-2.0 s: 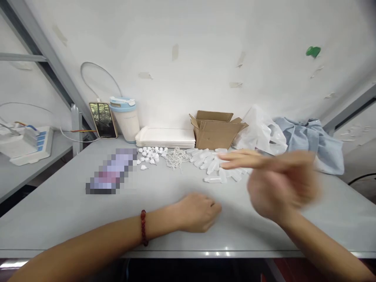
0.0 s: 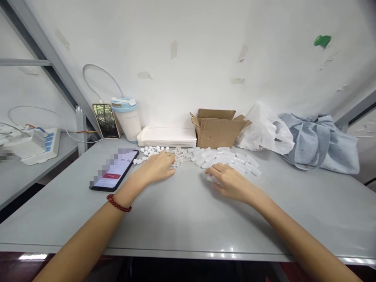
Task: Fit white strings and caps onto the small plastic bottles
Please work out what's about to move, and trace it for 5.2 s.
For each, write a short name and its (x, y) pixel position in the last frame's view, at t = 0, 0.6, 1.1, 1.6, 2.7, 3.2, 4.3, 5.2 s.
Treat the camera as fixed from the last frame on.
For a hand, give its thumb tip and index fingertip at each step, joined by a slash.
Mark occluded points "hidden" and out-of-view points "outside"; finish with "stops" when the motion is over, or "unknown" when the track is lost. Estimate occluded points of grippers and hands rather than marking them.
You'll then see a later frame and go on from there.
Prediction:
small translucent plastic bottle: (210, 178) (208, 178) (208, 178) (209, 178) (205, 176) (207, 169) (205, 173) (198, 176)
thin white string: hidden hidden hidden (176, 158) (189, 161) (198, 168) (199, 172) (186, 168)
left hand: (172, 167)/(172, 166) (173, 159)/(173, 163) (173, 158)/(175, 160) (174, 156)/(178, 155) (189, 163)/(191, 164) (197, 170)/(203, 169) (203, 171)/(198, 171) (149, 166)/(149, 169)
right hand: (217, 180)/(208, 178) (213, 181)/(206, 179) (211, 181)/(205, 175) (212, 181)/(203, 171) (203, 182)/(201, 171) (205, 174)/(204, 169) (203, 178)/(202, 173) (198, 181)/(197, 177)

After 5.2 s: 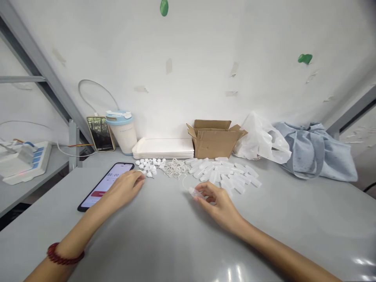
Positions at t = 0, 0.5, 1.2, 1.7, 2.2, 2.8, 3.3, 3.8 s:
small translucent plastic bottle: (196, 193) (198, 194) (198, 194) (199, 196) (197, 199) (136, 199) (133, 194) hidden
thin white string: (184, 183) (186, 182) (186, 183) (187, 183) (190, 187) (144, 185) hidden hidden
small white bottle cap: (143, 178) (135, 173) hidden hidden hidden hidden hidden hidden
left hand: (145, 181)/(145, 184) (134, 175)/(136, 172) (152, 170)/(147, 159) (158, 173)/(152, 164) (194, 209)/(194, 189) (134, 205)/(143, 187) (130, 204)/(139, 184) (165, 174)/(166, 171)
right hand: (197, 197)/(196, 192) (198, 197)/(196, 192) (197, 196)/(196, 193) (196, 197)/(196, 195) (196, 200)/(198, 197) (201, 199)/(199, 187) (205, 190)/(202, 180) (211, 188)/(204, 184)

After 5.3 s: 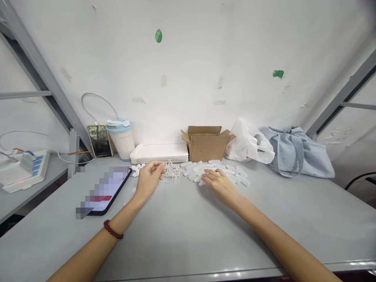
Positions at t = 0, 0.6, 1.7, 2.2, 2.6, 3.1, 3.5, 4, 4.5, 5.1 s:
small translucent plastic bottle: (202, 182) (194, 182) (193, 186) (194, 184) (191, 191) (142, 193) (137, 196) stops
thin white string: (163, 172) (183, 178) (190, 182) (191, 178) (170, 180) (149, 182) (145, 183) (146, 183) hidden hidden
left hand: (167, 163)/(165, 166) (184, 181)/(184, 184) (187, 187)/(193, 182) (187, 190)/(195, 184) (189, 195)/(194, 182) (141, 202)/(144, 183) (134, 204)/(139, 186) (134, 206)/(141, 186) (167, 175)/(170, 177) (170, 176)/(174, 177)
right hand: (213, 182)/(203, 184) (199, 185)/(196, 180) (197, 189)/(191, 181) (196, 186)/(195, 180) (192, 194)/(190, 183) (189, 206)/(187, 185) (190, 204)/(188, 185) (190, 203)/(189, 184) (203, 186)/(195, 179) (203, 184)/(197, 182)

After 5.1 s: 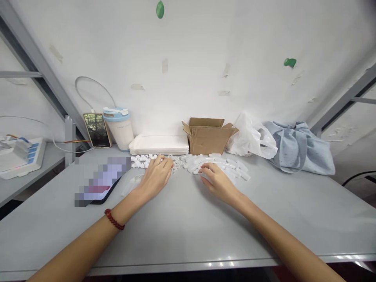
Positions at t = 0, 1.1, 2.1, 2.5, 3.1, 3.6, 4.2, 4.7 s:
small translucent plastic bottle: (200, 174) (200, 174) (193, 179) (194, 181) (194, 182) (193, 179) (193, 182) (194, 182)
thin white string: hidden (168, 161) (180, 176) (185, 178) (186, 179) (187, 177) (196, 181) (195, 171)
left hand: (170, 168)/(174, 168) (167, 165)/(170, 152) (189, 179)/(185, 179) (190, 178)/(188, 182) (190, 180)/(190, 179) (191, 180)/(191, 178) (190, 179)/(188, 180) (195, 188)/(194, 172)
right hand: (203, 177)/(198, 174) (209, 176)/(200, 172) (197, 184)/(193, 176) (198, 186)/(189, 180) (196, 188)/(188, 175) (195, 186)/(189, 176) (192, 189)/(187, 179) (195, 183)/(188, 178)

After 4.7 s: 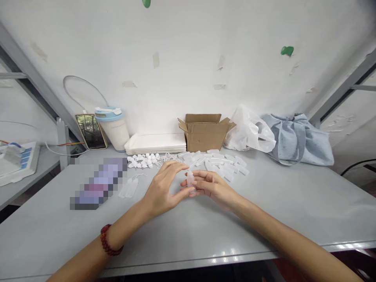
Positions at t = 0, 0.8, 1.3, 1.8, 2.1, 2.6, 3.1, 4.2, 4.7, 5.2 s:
small translucent plastic bottle: (190, 180) (165, 181) (140, 188) stops
thin white string: (191, 168) (163, 173) (148, 175) (147, 176) (147, 176) hidden hidden hidden hidden hidden
left hand: (191, 186)/(190, 170) (165, 189)/(166, 174) (143, 198)/(145, 182) (138, 197)/(143, 183) (137, 198)/(144, 182) (148, 193)/(157, 177) (161, 172)/(162, 177) (164, 168)/(167, 160) (166, 170)/(170, 164) (167, 170)/(171, 165)
right hand: (192, 182)/(185, 176) (190, 185)/(187, 178) (192, 183)/(187, 181) (193, 181)/(189, 180) (193, 181)/(190, 179) (197, 176)/(193, 174) (201, 170)/(190, 167) (212, 171)/(195, 163) (210, 171)/(196, 165) (213, 175)/(195, 169)

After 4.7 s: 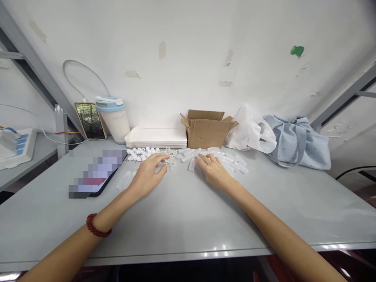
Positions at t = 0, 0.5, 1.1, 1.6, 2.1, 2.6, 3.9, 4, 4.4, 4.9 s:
small translucent plastic bottle: (192, 164) (192, 164) (192, 173) (188, 177) (187, 179) (186, 180) (186, 178) (186, 178) (186, 178) (190, 179)
thin white string: hidden (169, 162) (174, 168) (175, 180) (176, 180) (179, 181) (174, 174) (174, 174) (175, 169) (190, 163)
left hand: (166, 165)/(171, 158) (167, 165)/(171, 160) (175, 165)/(176, 168) (182, 175)/(182, 180) (182, 174)/(180, 178) (181, 176)/(186, 177) (184, 177)/(183, 178) (184, 178)/(182, 178) (183, 177)/(180, 182) (184, 180)/(185, 178)
right hand: (210, 168)/(196, 161) (213, 172)/(195, 165) (196, 176)/(191, 174) (191, 181)/(186, 175) (189, 184)/(183, 177) (189, 185)/(183, 176) (191, 184)/(183, 174) (191, 185)/(184, 174) (189, 186)/(184, 175) (189, 178)/(185, 173)

